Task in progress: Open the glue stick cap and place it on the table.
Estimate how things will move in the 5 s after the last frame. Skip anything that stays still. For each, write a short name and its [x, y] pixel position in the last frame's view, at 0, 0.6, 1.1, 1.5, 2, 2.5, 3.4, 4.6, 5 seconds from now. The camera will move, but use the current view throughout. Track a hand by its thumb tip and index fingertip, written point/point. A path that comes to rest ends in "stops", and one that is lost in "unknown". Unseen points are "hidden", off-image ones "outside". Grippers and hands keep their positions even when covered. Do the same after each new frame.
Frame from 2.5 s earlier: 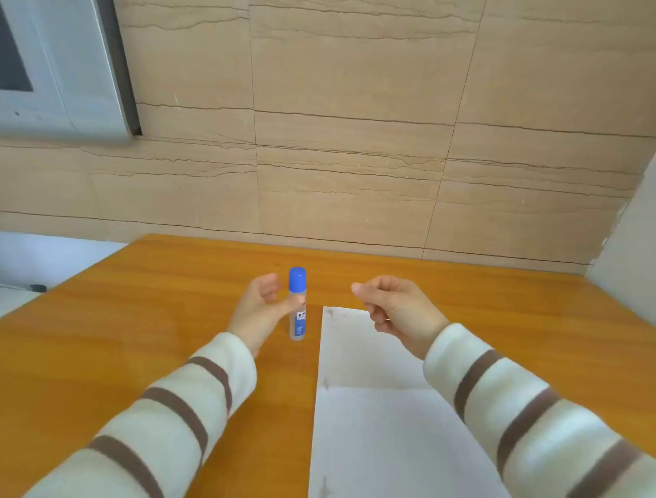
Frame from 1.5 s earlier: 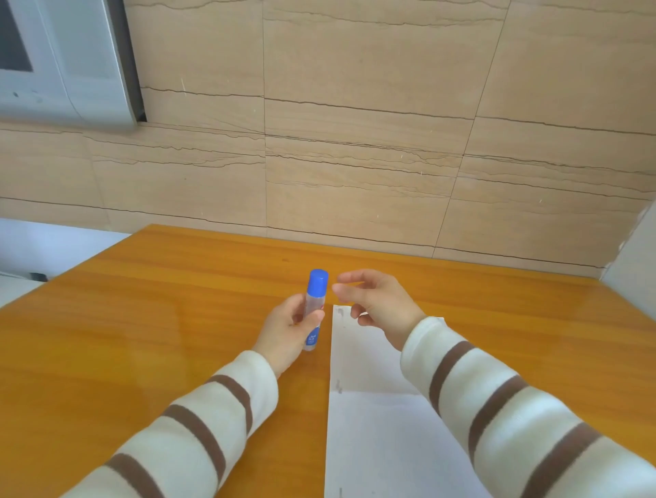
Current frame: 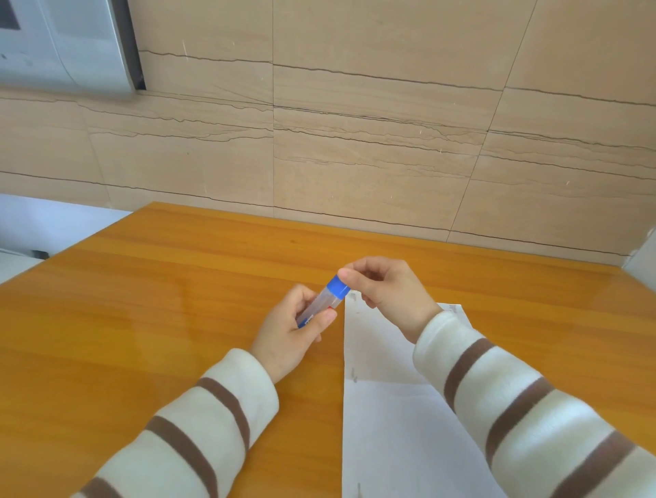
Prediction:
clear glue stick with blue label: [318, 307] [317, 307] [317, 306] [316, 305] [315, 303] [315, 305] [315, 303] [289, 283] [266, 274]
blue glue stick cap: [339, 285] [339, 284] [339, 284] [338, 282] [339, 277] [339, 282] [339, 278] [342, 269] [310, 293]
left hand: [333, 309]/[323, 310] [331, 307]/[325, 307] [333, 307]/[329, 304] [331, 306]/[330, 304] [330, 305]/[331, 298] [333, 309]/[331, 300] [330, 306]/[330, 300] [301, 283]/[298, 277] [278, 270]/[274, 266]
right hand: [339, 270]/[337, 276] [338, 270]/[336, 263] [333, 266]/[348, 278] [339, 271]/[335, 268] [346, 275]/[331, 257] [332, 264]/[348, 274] [348, 277]/[328, 258] [351, 268]/[347, 247] [316, 300]/[304, 275]

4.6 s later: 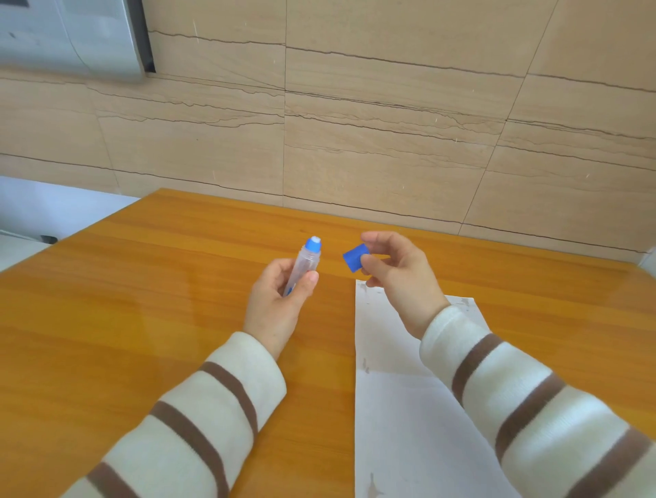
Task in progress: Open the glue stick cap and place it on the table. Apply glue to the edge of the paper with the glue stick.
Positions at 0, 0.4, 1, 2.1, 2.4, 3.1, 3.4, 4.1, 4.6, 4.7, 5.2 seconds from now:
clear glue stick with blue label: [301, 271] [278, 262] [268, 258] [278, 261] [294, 273] [403, 258] [452, 255] [501, 267] [456, 268] [443, 269] [407, 271]
blue glue stick cap: [357, 258] [323, 282] [306, 283] [306, 301] stops
left hand: [314, 272]/[311, 265] [291, 258]/[286, 254] [281, 252]/[276, 252] [289, 255]/[285, 253] [304, 258]/[306, 258] [406, 245]/[407, 245] [455, 248]/[449, 245] [384, 281]/[386, 276] [364, 299]/[372, 294] [363, 300]/[373, 297] [360, 316]/[380, 316]
right hand: [365, 257]/[361, 235] [327, 290]/[316, 264] [304, 292]/[302, 273] [308, 306]/[312, 279] [345, 289]/[331, 268] [428, 268]/[404, 271] [503, 245]/[457, 250] [530, 249]/[502, 261] [464, 248]/[457, 262] [444, 251]/[443, 263] [401, 257]/[406, 268]

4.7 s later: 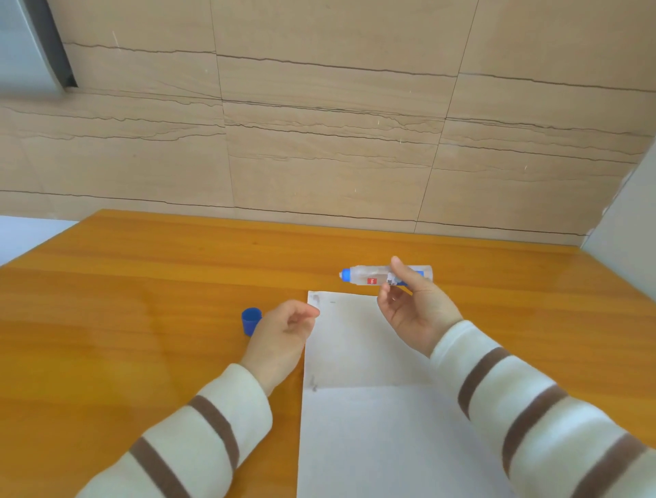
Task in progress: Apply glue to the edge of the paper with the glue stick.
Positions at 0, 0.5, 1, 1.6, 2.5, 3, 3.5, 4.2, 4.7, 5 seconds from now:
clear glue stick with blue label: [385, 275] [355, 279] [343, 282] [365, 286] [381, 285] [355, 286] [376, 287] [416, 294] [443, 298] [458, 299]
left hand: [310, 315]/[320, 310] [308, 331]/[330, 328] [307, 331]/[330, 333] [307, 332]/[330, 334] [307, 333]/[330, 336] [305, 334]/[330, 336] [306, 334]/[330, 337] [303, 337]/[328, 343] stops
right hand: [385, 258]/[386, 269] [348, 265]/[355, 275] [338, 266]/[343, 276] [361, 265]/[365, 278] [386, 264]/[383, 279] [357, 266]/[356, 279] [377, 269]/[376, 279] [418, 275]/[417, 285] [447, 277]/[450, 289] [463, 278]/[471, 291]

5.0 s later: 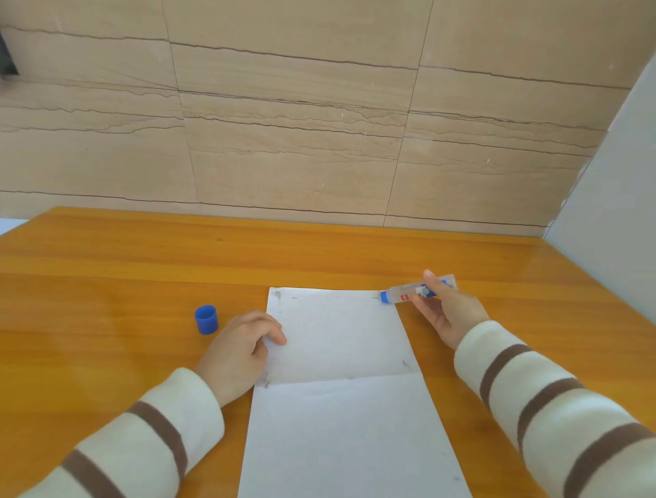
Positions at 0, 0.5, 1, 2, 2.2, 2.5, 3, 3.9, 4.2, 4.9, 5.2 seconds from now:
clear glue stick with blue label: [417, 291] [423, 288] [366, 280] [309, 295] [315, 295] [329, 297] [363, 298] [413, 304] [424, 306] [436, 305] [415, 296]
right hand: [421, 270]/[429, 283] [436, 267]/[435, 285] [379, 259]/[373, 276] [314, 271]/[311, 287] [319, 273]/[317, 287] [333, 277]/[333, 288] [367, 279]/[367, 291] [418, 284]/[419, 297] [429, 285]/[433, 299] [452, 283]/[449, 301] [432, 273]/[427, 291]

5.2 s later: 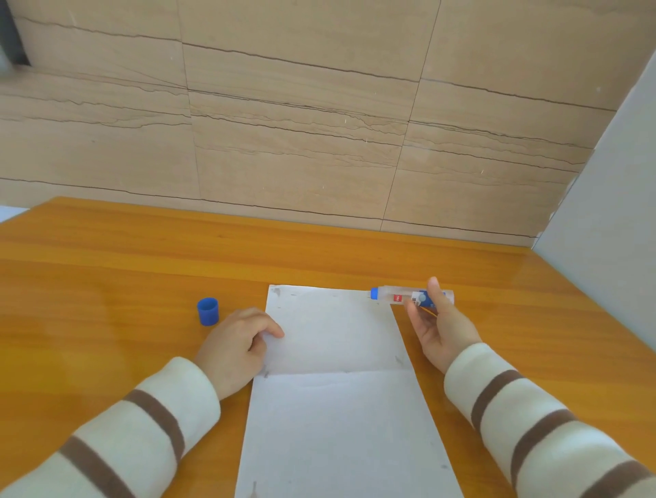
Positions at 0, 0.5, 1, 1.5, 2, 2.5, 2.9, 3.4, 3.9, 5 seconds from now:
clear glue stick with blue label: [411, 297] [337, 300] [315, 310] [313, 311] [318, 311] [334, 311] [355, 314] [377, 316] [401, 321] [440, 330]
left hand: [258, 331]/[282, 332] [244, 340]/[264, 348] stops
right hand: [428, 275]/[422, 292] [346, 278]/[341, 292] [321, 285]/[315, 298] [319, 286]/[313, 301] [323, 287]/[320, 300] [340, 287]/[337, 300] [361, 292]/[357, 306] [384, 295]/[379, 308] [410, 300]/[409, 314] [452, 309]/[447, 323]

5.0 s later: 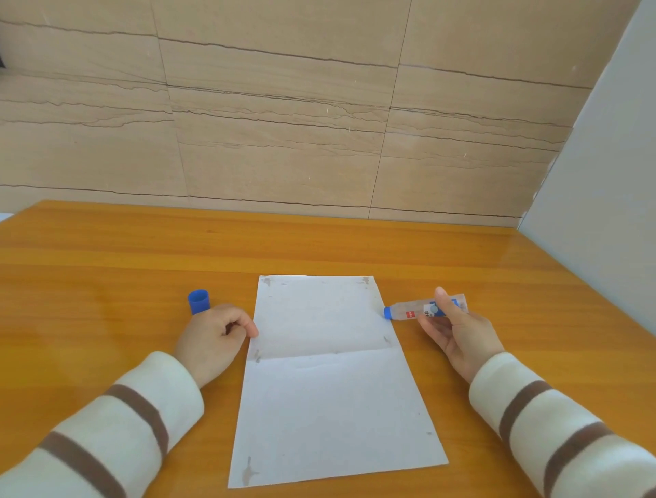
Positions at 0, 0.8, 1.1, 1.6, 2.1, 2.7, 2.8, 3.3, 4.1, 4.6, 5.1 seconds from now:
clear glue stick with blue label: [424, 309] [337, 309] [309, 317] [301, 317] [325, 317] [356, 317] [361, 317] [388, 320] [421, 324] [437, 325] [394, 317]
left hand: [236, 326]/[257, 334] [231, 333]/[253, 347] [233, 332]/[254, 350] [234, 332]/[252, 354] [233, 334]/[249, 354] [234, 332]/[250, 353] [232, 333]/[250, 353] [232, 333]/[250, 354] [233, 334]/[251, 352] [230, 337]/[250, 354] [227, 345]/[246, 365]
right hand: [435, 287]/[432, 302] [348, 288]/[339, 302] [318, 294]/[309, 305] [308, 294]/[301, 307] [332, 295]/[327, 305] [363, 295]/[357, 308] [369, 296]/[362, 309] [396, 300]/[393, 312] [433, 304]/[427, 314] [456, 301]/[444, 316] [413, 295]/[399, 311]

